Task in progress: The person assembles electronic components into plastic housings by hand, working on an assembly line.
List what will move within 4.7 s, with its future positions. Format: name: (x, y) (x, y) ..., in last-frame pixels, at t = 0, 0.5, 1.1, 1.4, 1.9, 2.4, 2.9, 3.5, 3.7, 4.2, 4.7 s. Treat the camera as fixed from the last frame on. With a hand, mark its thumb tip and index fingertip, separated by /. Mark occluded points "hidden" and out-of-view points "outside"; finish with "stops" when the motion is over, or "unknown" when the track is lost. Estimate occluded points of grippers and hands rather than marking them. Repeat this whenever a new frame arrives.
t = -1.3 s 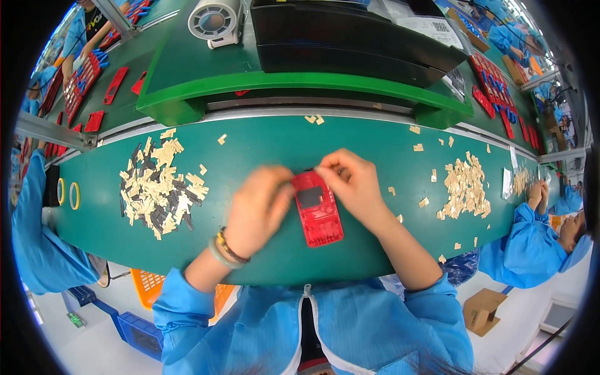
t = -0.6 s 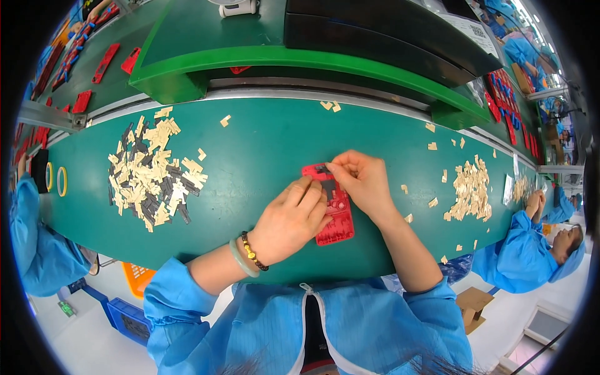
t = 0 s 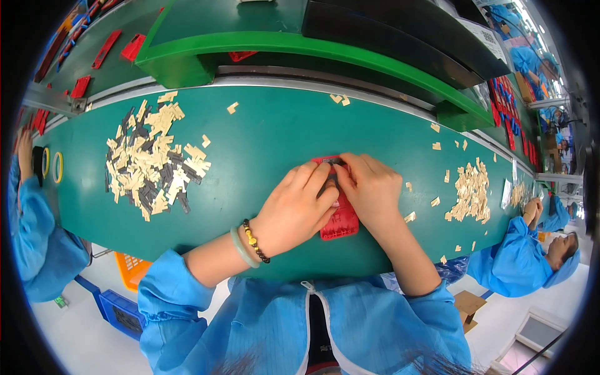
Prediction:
red plastic housing: (337, 200) (337, 206) (347, 175) (371, 90) (361, 84) stops
red plastic housing: hidden hidden hidden (519, 132) (519, 132) (505, 137) (360, 215) (339, 191) (354, 202) (360, 205) (360, 205)
small black adhesive pad: (333, 162) (336, 151) (341, 139) hidden hidden hidden hidden hidden hidden hidden hidden
small black adhesive pad: hidden hidden hidden hidden hidden hidden (299, 157) (383, 177) (383, 164) (370, 177) (355, 190)
left hand: (331, 208)/(329, 189) (348, 191)/(342, 165) (262, 171)/(254, 129) (140, 156)/(138, 150) (134, 163)/(131, 163) (126, 171)/(129, 173) (302, 150)/(281, 147) (325, 212)/(328, 162) (340, 226)/(341, 181) (340, 195)/(340, 186) (341, 195)/(348, 186)
right hand: (342, 166)/(347, 157) (355, 201)/(358, 181) (362, 213)/(363, 200) (388, 124)/(387, 104) (488, 136)/(495, 127) (494, 147)/(495, 140) (351, 224)/(343, 202) (387, 168)/(383, 157) (386, 168)/(377, 143) (359, 192)/(349, 156) (358, 195)/(364, 176)

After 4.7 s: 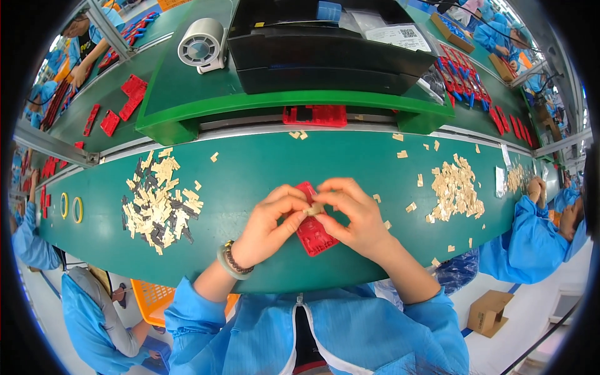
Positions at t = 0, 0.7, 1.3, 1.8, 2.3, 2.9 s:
small black adhesive pad: (315, 209) (312, 207) (327, 236) (303, 209) (297, 189) (297, 193)
left hand: (304, 215)/(309, 206) (307, 212)/(314, 211) (313, 243)/(319, 233) (298, 212)/(305, 204) (305, 237)/(302, 215) (306, 237)/(303, 216)
right hand: (319, 213)/(317, 196) (320, 211)/(318, 199) (339, 229)/(347, 215) (350, 225)/(352, 218) (302, 185)/(306, 190) (302, 190)/(306, 191)

